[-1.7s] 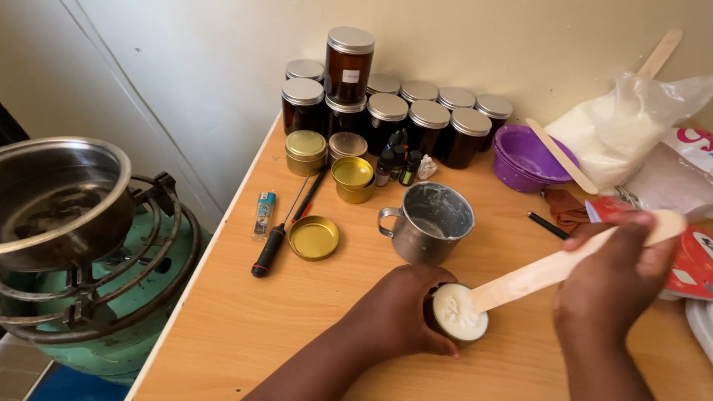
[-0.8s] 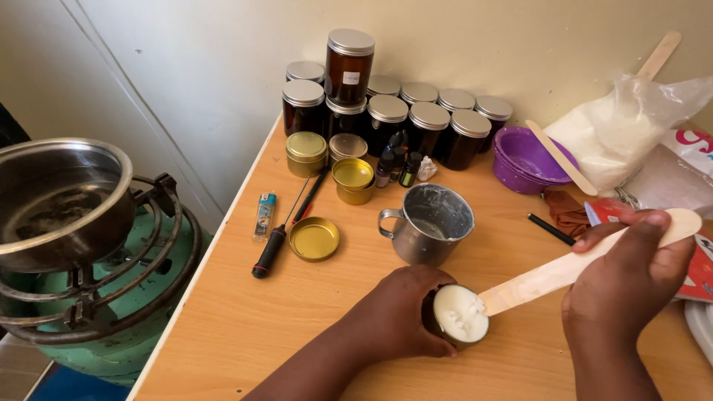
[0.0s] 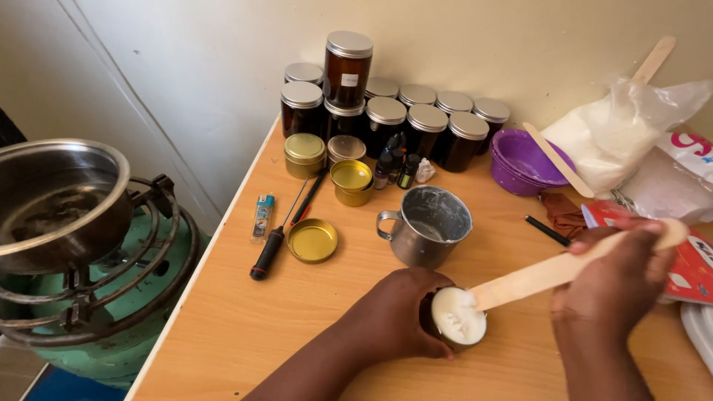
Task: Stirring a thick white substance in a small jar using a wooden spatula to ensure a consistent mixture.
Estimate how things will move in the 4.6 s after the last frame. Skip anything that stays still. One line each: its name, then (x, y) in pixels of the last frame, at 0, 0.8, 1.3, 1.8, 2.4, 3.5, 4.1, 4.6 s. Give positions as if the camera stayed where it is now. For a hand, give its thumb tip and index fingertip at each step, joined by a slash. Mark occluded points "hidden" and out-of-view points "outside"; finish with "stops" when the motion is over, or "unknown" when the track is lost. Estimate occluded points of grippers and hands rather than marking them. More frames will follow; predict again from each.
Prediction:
left hand: (450, 363)/(461, 309) (448, 360)/(454, 297) (449, 349)/(461, 296) (448, 351)/(459, 293) (446, 347)/(454, 283) (449, 350)/(459, 295) (450, 358)/(449, 281) (444, 355)/(453, 296)
right hand: (657, 231)/(633, 232) (669, 233)/(646, 238) (664, 228)/(640, 234) (644, 232)/(618, 236) (659, 233)/(637, 235) (639, 235)/(614, 235) (674, 235)/(644, 240) (644, 230)/(623, 237)

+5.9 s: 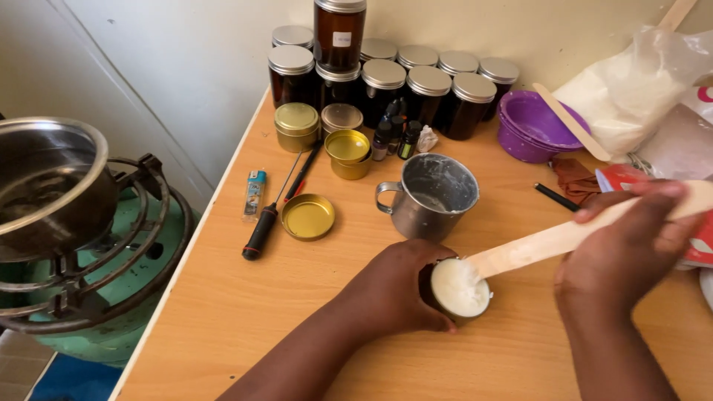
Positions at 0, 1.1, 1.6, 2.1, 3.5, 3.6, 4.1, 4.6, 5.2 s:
wooden spatula with a squared, wax-coated tip: (590, 229) (610, 230) (551, 244) (552, 241) (601, 187) (584, 189) (578, 183) (586, 220) (578, 223)
small round tin of white wax: (457, 290) (456, 290) (456, 291) (458, 290) (452, 134) (455, 132) (449, 272) (442, 289) (441, 290)
left hand: (450, 335)/(456, 259) (451, 341)/(450, 250) (455, 341)/(452, 268) (454, 339)/(456, 269) (420, 150)/(470, 109) (421, 148)/(478, 106) (451, 329)/(458, 245) (435, 343)/(449, 251) (386, 308)/(392, 311)
right hand: (679, 192)/(647, 199) (706, 186)/(676, 198) (608, 196)/(592, 204) (612, 206)/(594, 204) (663, 186)/(632, 192) (658, 187)/(628, 192) (662, 175)/(627, 171) (669, 183)/(651, 181) (652, 181)/(636, 185)

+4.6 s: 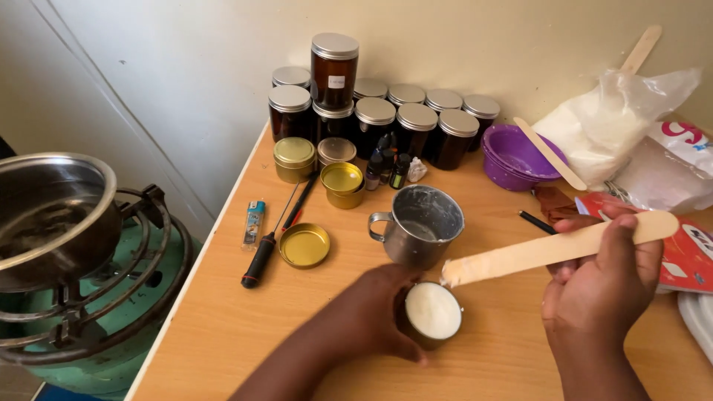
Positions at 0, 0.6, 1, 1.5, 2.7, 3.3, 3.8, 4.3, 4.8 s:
wooden spatula with a squared, wax-coated tip: (559, 248) (552, 251) (549, 252) (527, 257) (549, 254) (540, 256) (527, 264) (547, 272) (536, 272)
left hand: (423, 367)/(436, 277) (378, 334)/(383, 337) (366, 259)/(369, 263) (251, 196)/(255, 201) (433, 354)/(402, 318) (435, 363)/(434, 297) (435, 362)/(435, 298) (438, 370)/(440, 308) (435, 370)/(443, 307)
right hand: (627, 215)/(612, 213) (612, 213)/(599, 217) (609, 214)/(594, 212) (581, 215)/(565, 217) (599, 216)/(587, 210) (588, 220)/(578, 223) (565, 227)/(560, 223) (631, 226)/(588, 238) (610, 225)/(575, 245)

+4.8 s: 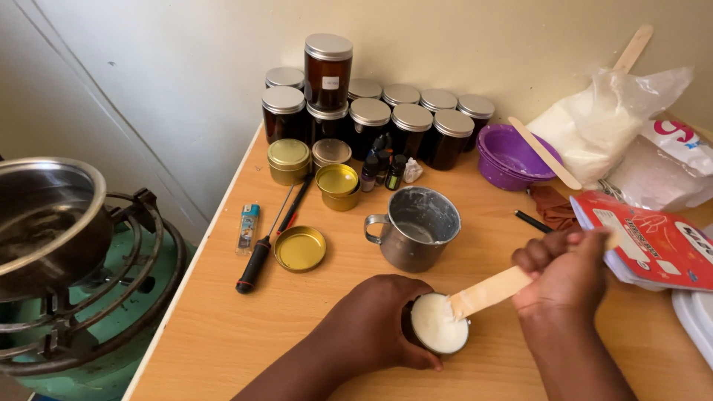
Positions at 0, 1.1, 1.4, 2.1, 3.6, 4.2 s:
wooden spatula with a squared, wax-coated tip: (535, 272) (536, 268) (530, 267) (545, 262) (542, 261) (549, 234)
left hand: (436, 373)/(442, 309) (437, 386)/(432, 275) (431, 367)/(429, 281) outside unknown
right hand: (607, 223)/(572, 244) (593, 224)/(551, 230) (578, 228)/(531, 253) (562, 220)/(528, 240) (575, 225)/(532, 220) (580, 217)/(555, 212)

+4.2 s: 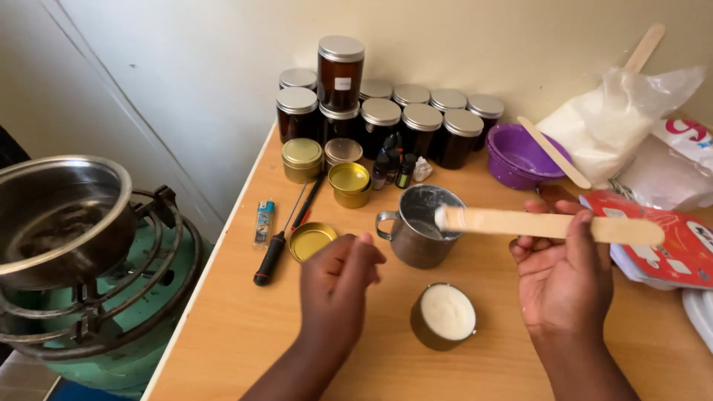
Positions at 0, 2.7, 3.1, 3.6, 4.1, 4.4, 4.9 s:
wooden spatula with a squared, wax-coated tip: (550, 226) (480, 217) (480, 217) (480, 217) (480, 217) (486, 217) (506, 220)
red notebook: (657, 244) (627, 338) (624, 339) (588, 338) hidden hidden hidden
left hand: (367, 236)/(386, 263) (423, 284)/(420, 283) (425, 280)/(418, 284) (419, 270)/(413, 277) (442, 295)/(426, 286) (436, 287)/(432, 261) (432, 281)/(430, 262)
right hand: (582, 211)/(558, 207) (609, 336)/(614, 306) (559, 347)/(585, 323) (558, 204)/(561, 217) (616, 222)/(569, 201) (537, 215)/(523, 201) (560, 222)/(541, 206)

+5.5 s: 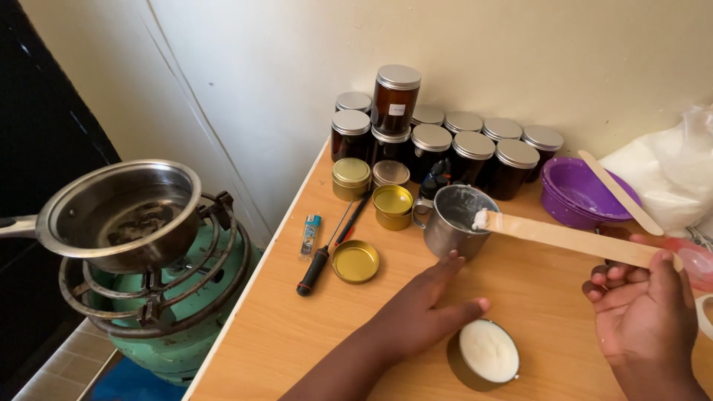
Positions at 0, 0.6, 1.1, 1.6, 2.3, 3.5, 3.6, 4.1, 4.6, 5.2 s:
wooden spatula with a squared, wax-coated tip: (579, 241) (563, 232) (559, 234) (570, 231) (564, 236) (576, 256) (581, 274) (581, 272) (607, 271) (598, 272)
small round tin of white wax: (485, 354) (487, 351) (441, 274) (455, 292) (464, 306) (468, 310) (473, 313) (477, 319) stops
left hand: (485, 310)/(458, 258) (490, 398)/(484, 300) (471, 295)/(433, 252) (473, 319)/(447, 265) (479, 345)/(451, 267) (472, 347)/(463, 274) (474, 351)/(466, 277) (479, 359)/(473, 286) (483, 360)/(477, 301) (482, 360)/(477, 305)
right hand: (662, 249)/(637, 242) (631, 253)/(605, 235) (626, 260)/(603, 241) (651, 257)/(623, 236) (643, 254)/(618, 238) (658, 251)/(632, 249) (665, 251)/(630, 254) (624, 256)/(601, 253) (606, 263)/(587, 264) (596, 264)/(582, 263)

